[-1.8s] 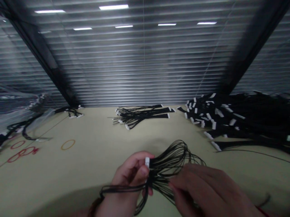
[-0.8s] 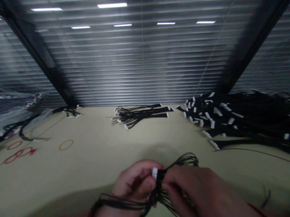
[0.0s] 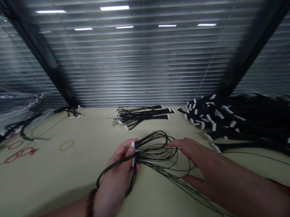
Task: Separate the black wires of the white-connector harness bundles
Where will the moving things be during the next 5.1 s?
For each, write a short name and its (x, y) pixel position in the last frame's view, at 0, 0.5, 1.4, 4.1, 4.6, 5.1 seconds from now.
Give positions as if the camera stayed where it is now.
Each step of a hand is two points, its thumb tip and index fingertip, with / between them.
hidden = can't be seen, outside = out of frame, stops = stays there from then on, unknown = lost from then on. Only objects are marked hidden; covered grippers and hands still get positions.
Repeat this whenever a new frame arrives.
black wire harness with white connectors: (152, 154) (152, 154) (157, 161) (157, 158) (156, 157) (161, 164)
left hand: (140, 148)/(138, 140) (140, 148)/(139, 142) (144, 156)/(143, 149) (135, 155)/(137, 148) (135, 155)/(136, 148) (144, 161)/(146, 154)
right hand: (192, 172)/(170, 146) (183, 160)/(173, 153) (181, 183)/(173, 181) unknown

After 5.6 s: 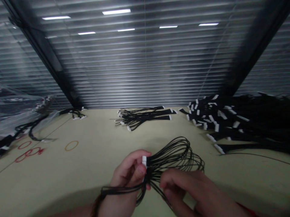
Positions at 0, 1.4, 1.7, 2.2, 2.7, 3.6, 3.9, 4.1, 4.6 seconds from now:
black wire harness with white connectors: (163, 165) (166, 168) (163, 167) (164, 169) (165, 170) (166, 170) (166, 169) (165, 170) (166, 172)
left hand: (147, 162)/(150, 155) (155, 170)/(159, 164) (153, 161)/(154, 156) (154, 165)/(157, 161) (157, 170)/(161, 166) (153, 159)/(152, 156) (151, 160)/(152, 155) (152, 165)/(156, 158) (154, 172)/(158, 162)
right hand: (169, 192)/(166, 200) (173, 192)/(168, 202) (178, 187)/(174, 194) (170, 192)/(162, 195) (172, 190)/(168, 200) (229, 109)/(215, 132) (234, 112)/(211, 129) (182, 176)/(183, 189) (180, 182)/(177, 193)

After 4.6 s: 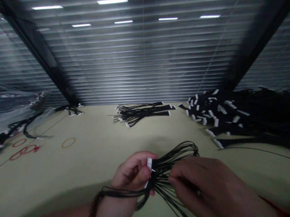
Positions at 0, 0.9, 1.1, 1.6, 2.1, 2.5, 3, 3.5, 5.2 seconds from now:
black wire harness with white connectors: (164, 169) (161, 160) (161, 159) (162, 164) (163, 166) (162, 166) (166, 165) (165, 169) (166, 174)
left hand: (152, 169)/(157, 158) (147, 151)/(147, 146) (145, 152)/(145, 146) (149, 161)/(152, 155) (154, 167)/(157, 159) (154, 166)/(157, 159) (150, 158)/(152, 154) (150, 169)/(155, 159) (154, 179)/(161, 167)
right hand: (179, 178)/(176, 189) (202, 178)/(203, 194) (204, 189)/(209, 206) (165, 180)/(164, 201) (167, 183)/(164, 197) (178, 180)/(166, 188) unknown

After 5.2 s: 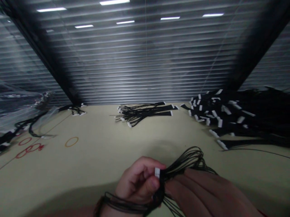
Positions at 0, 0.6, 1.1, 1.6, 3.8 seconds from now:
black wire harness with white connectors: (169, 175) (168, 172) (168, 173) (169, 174) (166, 168)
left hand: (158, 180)/(164, 168) (157, 175)/(161, 164) (155, 175)/(160, 163) (157, 178)/(162, 166) (151, 166)/(154, 157)
right hand: (191, 190)/(177, 198) (171, 189)/(168, 179) (193, 193)/(176, 190) (191, 191)/(174, 191) (181, 180)/(180, 191)

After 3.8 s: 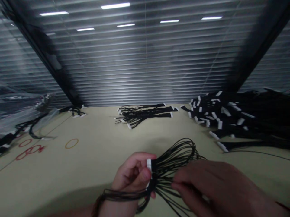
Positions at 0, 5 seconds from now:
black wire harness with white connectors: (165, 170) (162, 161)
left hand: (151, 167)/(154, 158) (149, 153)/(150, 150)
right hand: (181, 181)/(179, 193) (196, 183)/(186, 188)

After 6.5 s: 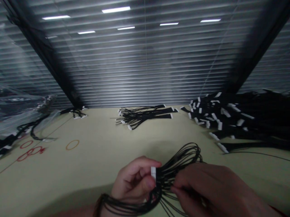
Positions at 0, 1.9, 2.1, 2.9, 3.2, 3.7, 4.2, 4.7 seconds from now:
black wire harness with white connectors: (168, 176) hidden hidden outside hidden hidden hidden hidden
black wire harness with loose ends: (150, 118) (150, 118) (150, 118) (145, 122) (145, 104) hidden hidden outside

